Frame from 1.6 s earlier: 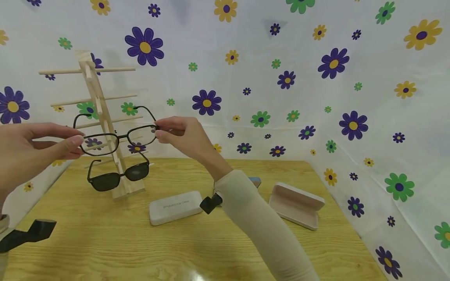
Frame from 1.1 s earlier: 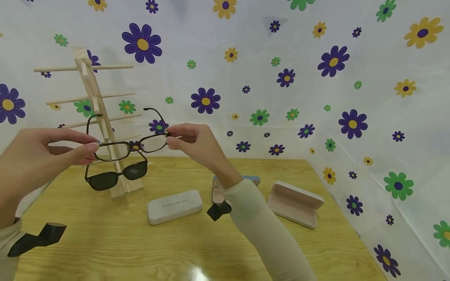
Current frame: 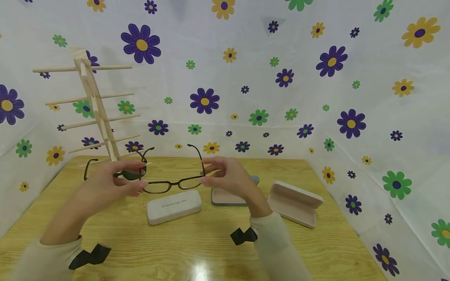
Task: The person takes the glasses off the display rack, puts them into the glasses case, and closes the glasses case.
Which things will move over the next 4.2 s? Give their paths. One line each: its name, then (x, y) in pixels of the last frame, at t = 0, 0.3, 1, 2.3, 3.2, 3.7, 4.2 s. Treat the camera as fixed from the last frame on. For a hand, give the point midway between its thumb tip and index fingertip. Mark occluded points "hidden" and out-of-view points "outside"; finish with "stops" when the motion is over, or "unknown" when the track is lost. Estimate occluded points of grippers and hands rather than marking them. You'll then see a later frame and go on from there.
black-framed clear eyeglasses: (174, 183) (184, 190) (195, 203) stops
left hand: (151, 172) (160, 175) (174, 188) (174, 190) stops
right hand: (203, 170) (210, 175) (219, 187) (219, 189) (217, 194) (216, 197) (216, 197)

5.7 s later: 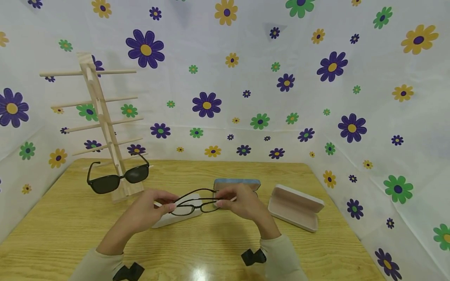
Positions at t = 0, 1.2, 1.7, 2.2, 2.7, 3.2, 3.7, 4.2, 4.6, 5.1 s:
black-framed clear eyeglasses: (198, 206) (201, 203) (209, 200) (219, 197) (225, 195) (229, 195) (233, 195) (235, 196) stops
left hand: (181, 201) (185, 198) (192, 196) (201, 193) (208, 190) (213, 190) (216, 191) stops
right hand: (217, 199) (222, 195) (230, 191) (239, 190) (245, 189) (249, 190) (253, 191) stops

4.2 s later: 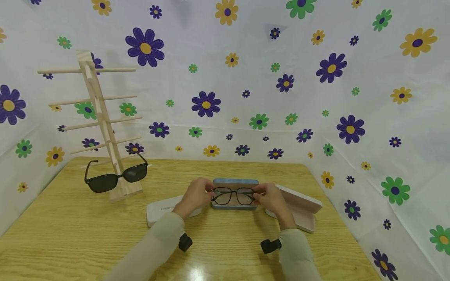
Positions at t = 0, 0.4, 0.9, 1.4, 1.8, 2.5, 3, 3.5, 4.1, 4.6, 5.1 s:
left hand: (217, 190) (218, 191) (218, 192) (218, 191) (218, 193) (215, 195) (215, 179) (221, 179) stops
right hand: (253, 192) (254, 193) (254, 193) (254, 194) (254, 196) (254, 196) (258, 187) (255, 182) (254, 183) stops

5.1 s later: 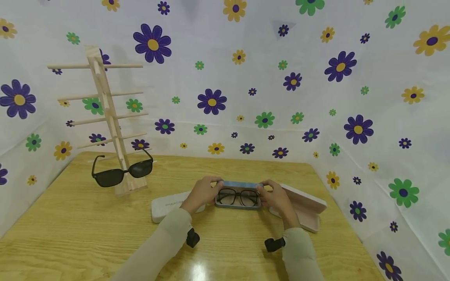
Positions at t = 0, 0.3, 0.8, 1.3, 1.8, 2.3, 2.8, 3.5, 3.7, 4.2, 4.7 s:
left hand: (224, 180) (225, 181) (225, 181) (225, 183) (225, 183) (225, 185) (225, 186) (224, 193) stops
right hand: (258, 185) (258, 185) (257, 186) (257, 187) (258, 188) (258, 190) (258, 191) (258, 196) (258, 197) (258, 197) (256, 194)

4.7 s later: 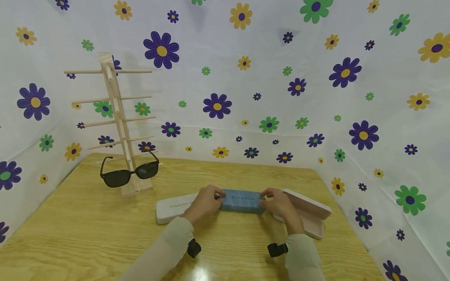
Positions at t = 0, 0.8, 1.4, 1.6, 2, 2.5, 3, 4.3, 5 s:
black sunglasses: (132, 173) (132, 173) (132, 173) (132, 173) (132, 173) (132, 173) (132, 173) (141, 175) (159, 182)
left hand: (226, 196) (207, 186) (179, 186) (166, 184) (133, 175) (109, 168) (111, 169) (121, 168) (139, 175)
right hand: (260, 197) (248, 188) (227, 187) (221, 185) (204, 178) (176, 168) (163, 164) (169, 165) (187, 171)

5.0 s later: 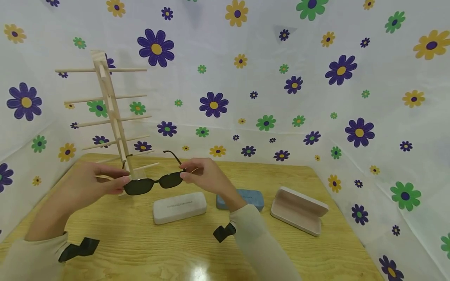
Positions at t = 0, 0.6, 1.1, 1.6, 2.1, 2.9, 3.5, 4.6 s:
black sunglasses: (155, 183) (181, 187) (195, 192) (201, 195) (206, 197) stops
left hand: (135, 175) (163, 180) (178, 183) (185, 185) (190, 186) stops
right hand: (183, 171) (206, 177) (217, 182) (224, 185) (228, 185) stops

